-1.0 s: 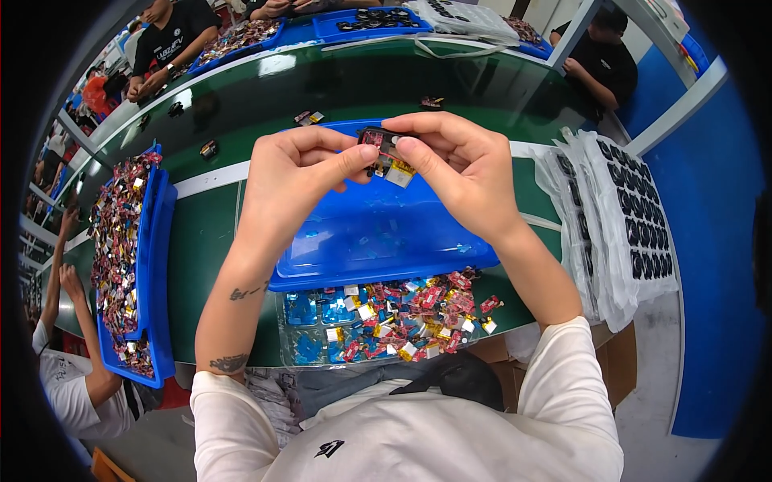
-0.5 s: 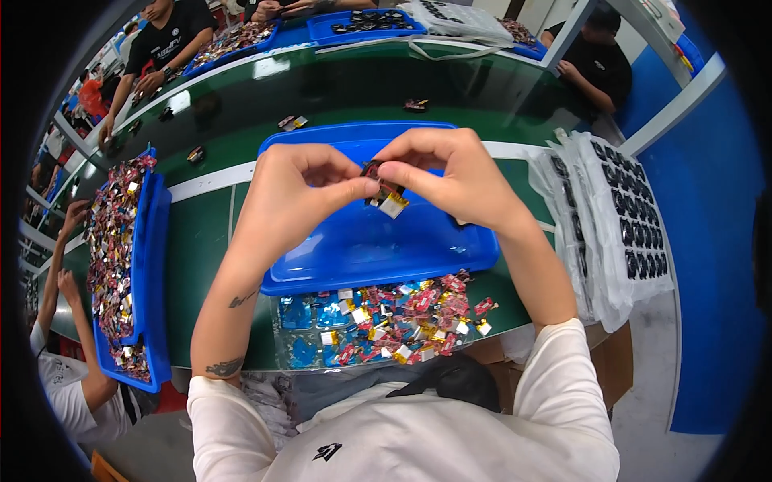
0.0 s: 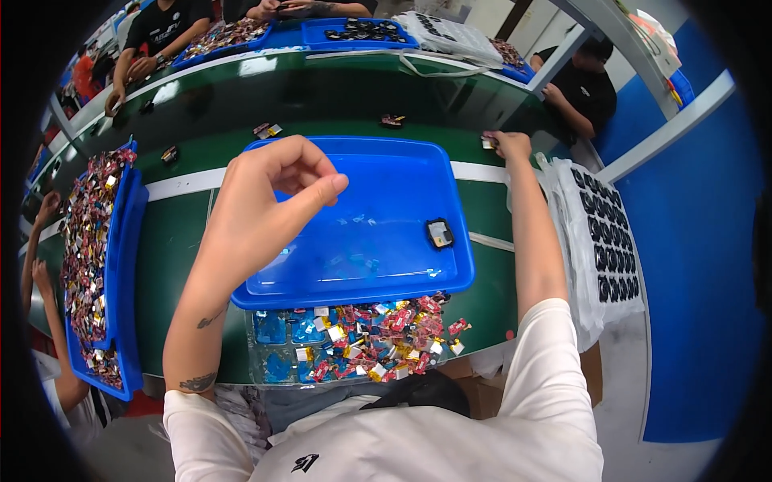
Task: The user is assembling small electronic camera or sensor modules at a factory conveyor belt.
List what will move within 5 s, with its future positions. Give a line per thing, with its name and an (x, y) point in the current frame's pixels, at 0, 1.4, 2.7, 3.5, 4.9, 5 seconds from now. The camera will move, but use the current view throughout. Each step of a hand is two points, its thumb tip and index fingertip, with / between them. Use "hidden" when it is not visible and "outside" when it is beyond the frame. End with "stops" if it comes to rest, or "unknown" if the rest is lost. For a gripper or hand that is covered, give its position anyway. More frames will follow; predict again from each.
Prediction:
black casing with red circuit board and battery: (491, 141) (456, 149) stops
red circuit board with wired battery: hidden (317, 202) (365, 175) (310, 186) stops
black square casing: (439, 234) (439, 234) (439, 234) (439, 234) (380, 199) (377, 199)
left hand: (342, 184)/(331, 172) (316, 142)/(337, 163) (348, 195)/(344, 184) (351, 193)/(348, 188) (350, 205)/(347, 200) (349, 204)/(345, 203)
right hand: (492, 131)/(495, 139) (350, 197)/(355, 187) (385, 172)/(396, 144) (386, 182)/(374, 167) (377, 205)/(360, 184) (372, 202)/(355, 178)

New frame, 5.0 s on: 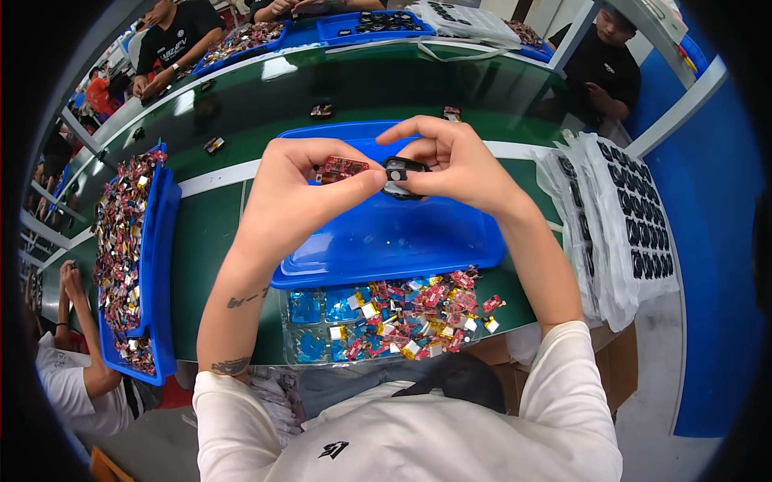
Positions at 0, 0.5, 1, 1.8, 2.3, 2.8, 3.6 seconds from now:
red circuit board with wired battery: (344, 169) (347, 170) (351, 169) (375, 152) (379, 153) (387, 150) (428, 106)
black square casing: (407, 177) (389, 184) (386, 183) (392, 156) (394, 154) (403, 151) (427, 101)
left hand: (378, 179)/(374, 179) (373, 174)/(363, 181) (372, 171)/(362, 178) (370, 164)/(365, 164) (377, 169)/(373, 170) (380, 159)/(375, 164) (348, 137)/(338, 147)
right hand: (402, 180)/(384, 158) (386, 183)/(366, 159) (389, 169)/(368, 150) (399, 149)/(383, 128) (400, 146)/(388, 128) (403, 145)/(397, 126) (439, 98)/(433, 86)

